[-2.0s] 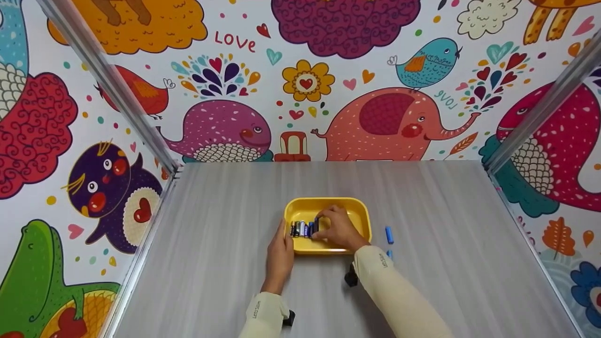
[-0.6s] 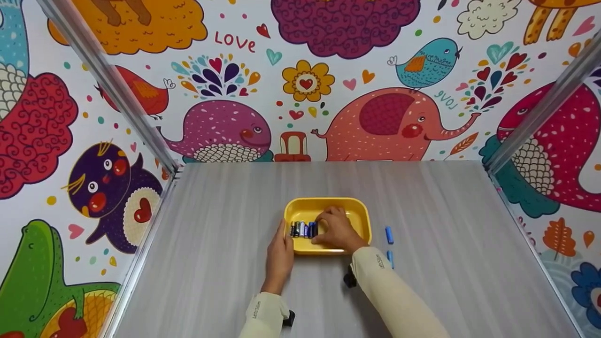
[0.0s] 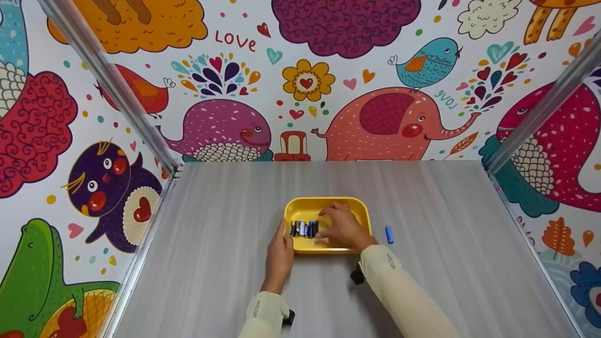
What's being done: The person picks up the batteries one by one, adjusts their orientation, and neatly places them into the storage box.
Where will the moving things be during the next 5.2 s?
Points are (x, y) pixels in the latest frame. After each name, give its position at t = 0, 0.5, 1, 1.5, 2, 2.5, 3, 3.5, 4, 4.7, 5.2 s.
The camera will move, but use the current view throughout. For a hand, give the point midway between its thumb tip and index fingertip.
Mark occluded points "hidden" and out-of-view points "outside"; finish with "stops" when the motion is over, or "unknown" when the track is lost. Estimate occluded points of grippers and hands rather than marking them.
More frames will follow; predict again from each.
light blue battery: (389, 235) (389, 235) (389, 235) (389, 235) (389, 235) (389, 235) (389, 235) (389, 234) (390, 232) (376, 215) (354, 210)
right hand: (317, 230) (340, 218) (372, 214) (384, 229) (388, 239) (387, 239) (387, 239) (387, 240) (386, 238) (373, 221) (350, 216)

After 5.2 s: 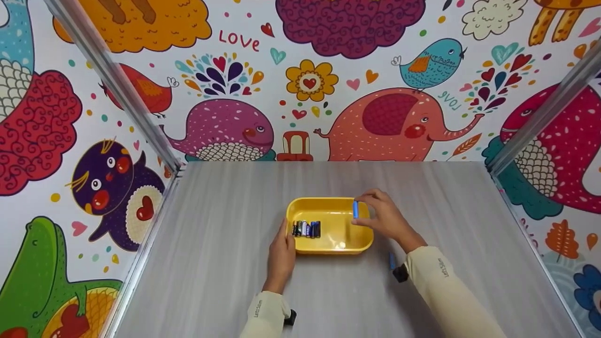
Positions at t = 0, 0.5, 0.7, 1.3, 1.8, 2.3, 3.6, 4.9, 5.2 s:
light blue battery: (356, 210) (338, 217) (334, 218) (325, 225) (323, 226) stops
right hand: (352, 216) (334, 223) (331, 224) (323, 230) (320, 232) (320, 235) (319, 235) (347, 216) (367, 216)

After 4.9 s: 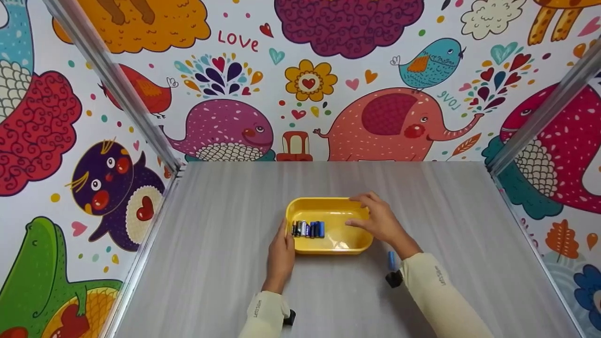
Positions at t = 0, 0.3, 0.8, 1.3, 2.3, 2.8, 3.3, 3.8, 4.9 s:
light blue battery: (392, 260) (392, 260) (392, 260) (392, 260) (391, 260) (391, 260) (391, 258) (387, 244) (343, 218)
right hand: (346, 216) (367, 216) (390, 229) (393, 250) (389, 266) (389, 266) (388, 264) (384, 251) (339, 224)

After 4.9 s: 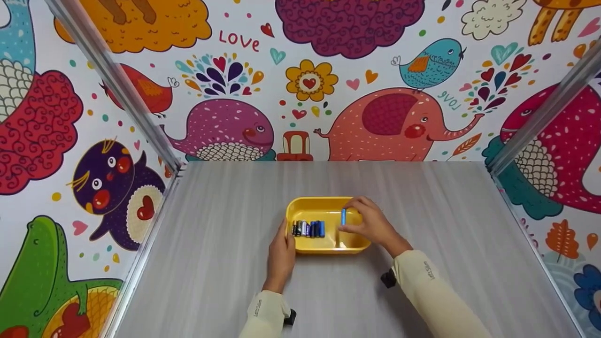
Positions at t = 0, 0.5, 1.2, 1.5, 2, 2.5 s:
light blue battery: (344, 218) (332, 218) (327, 222) (327, 226) stops
right hand: (340, 223) (329, 224) (323, 228) (324, 232) stops

